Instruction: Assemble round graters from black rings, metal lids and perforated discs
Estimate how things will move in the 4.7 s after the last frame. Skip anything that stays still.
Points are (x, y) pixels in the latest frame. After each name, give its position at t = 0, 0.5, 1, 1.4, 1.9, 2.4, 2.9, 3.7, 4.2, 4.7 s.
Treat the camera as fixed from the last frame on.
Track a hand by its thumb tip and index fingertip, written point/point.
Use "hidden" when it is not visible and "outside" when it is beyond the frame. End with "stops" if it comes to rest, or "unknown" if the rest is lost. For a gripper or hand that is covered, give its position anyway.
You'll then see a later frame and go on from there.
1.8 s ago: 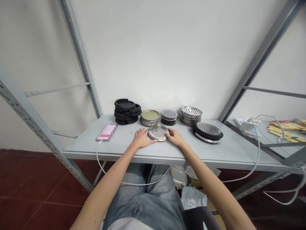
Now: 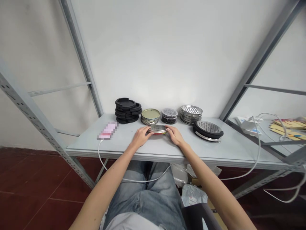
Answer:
right hand: (168, 129)/(164, 126) (166, 131)/(165, 127) (166, 132)/(166, 126) (166, 132)/(165, 129) (165, 132)/(164, 127) (162, 134)/(162, 131) (166, 130)/(166, 126) (164, 131)/(164, 125) (162, 134)/(160, 130) (164, 131)/(165, 124)

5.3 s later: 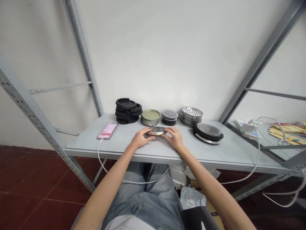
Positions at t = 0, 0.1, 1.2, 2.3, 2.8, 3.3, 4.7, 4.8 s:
perforated silver disc: (157, 130) (157, 131) (157, 133) (163, 133) stops
black plastic ring base: (126, 103) (126, 103) (126, 103) (126, 103) (127, 103) (127, 103) (131, 98) (137, 106)
left hand: (154, 137)/(152, 130) (154, 137)/(152, 130) (155, 142)/(154, 134) (128, 109)/(130, 105) (122, 107)/(123, 105) (122, 107)/(123, 106) (133, 109)/(134, 106) (138, 118)/(139, 116)

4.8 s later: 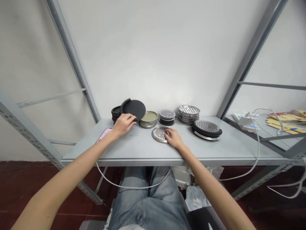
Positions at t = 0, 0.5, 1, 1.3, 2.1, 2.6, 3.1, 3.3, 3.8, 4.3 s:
perforated silver disc: (162, 134) (162, 134) (162, 133) (162, 133) (159, 133) (157, 135) (154, 135) (153, 136) (152, 136) (151, 135)
black plastic ring base: (133, 110) (139, 136) (140, 135) (140, 135) (145, 136) stops
left hand: (135, 122)/(136, 119) (137, 144)/(140, 141) (141, 136)/(141, 132) (142, 136)/(142, 134) (146, 136)/(148, 129) (147, 138)/(150, 135) (146, 139)/(148, 136) (146, 139)/(146, 135) (147, 139)/(146, 132) (140, 133)/(140, 128)
right hand: (165, 134)/(164, 131) (165, 134)/(165, 131) (158, 144)/(159, 134) (159, 142)/(161, 137) (157, 142)/(156, 137) (155, 146)/(154, 140) (163, 132)/(163, 131) (163, 133)/(161, 134) (161, 135)/(159, 134) (161, 133)/(160, 130)

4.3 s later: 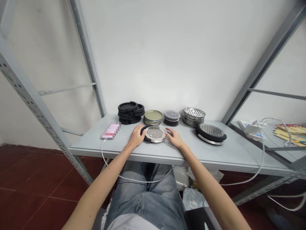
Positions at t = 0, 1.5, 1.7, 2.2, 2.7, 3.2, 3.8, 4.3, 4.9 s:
left hand: (145, 130)/(145, 126) (152, 141)/(150, 128) (152, 142)/(150, 129) (152, 142)/(150, 129) (152, 143)/(151, 130) (152, 142)/(151, 131) (151, 137)/(151, 130) (152, 138)/(152, 131) (152, 141)/(153, 132)
right hand: (165, 133)/(164, 129) (162, 139)/(163, 129) (162, 140)/(163, 128) (161, 140)/(162, 129) (161, 141)/(162, 129) (162, 138)/(163, 129) (163, 138)/(165, 126) (166, 136)/(163, 130) (163, 139)/(164, 127)

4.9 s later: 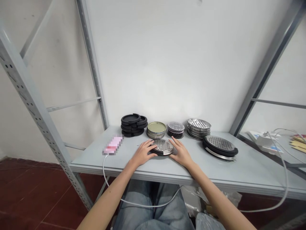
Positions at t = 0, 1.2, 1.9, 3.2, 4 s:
perforated silver disc: (162, 146) (160, 146) (160, 145) (219, 138) (216, 139)
black plastic ring base: (160, 149) (159, 149) (160, 148) (216, 142) (213, 142)
left hand: (157, 155)/(157, 146) (157, 156)/(157, 146) (157, 154)/(157, 146) (150, 147)/(153, 144) (151, 148)/(152, 148)
right hand: (169, 153)/(168, 140) (165, 156)/(162, 149) (166, 154)/(162, 148) (226, 146)/(223, 142) (206, 148)/(204, 141)

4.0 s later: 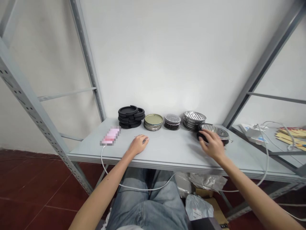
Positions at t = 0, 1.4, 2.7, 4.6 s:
black plastic ring base: (207, 133) (214, 135) stops
left hand: (148, 139)/(149, 139) (109, 144)/(104, 148) (107, 141)/(105, 143) unknown
right hand: (200, 138)/(199, 132) (168, 140)/(167, 138) (167, 140)/(167, 139) unknown

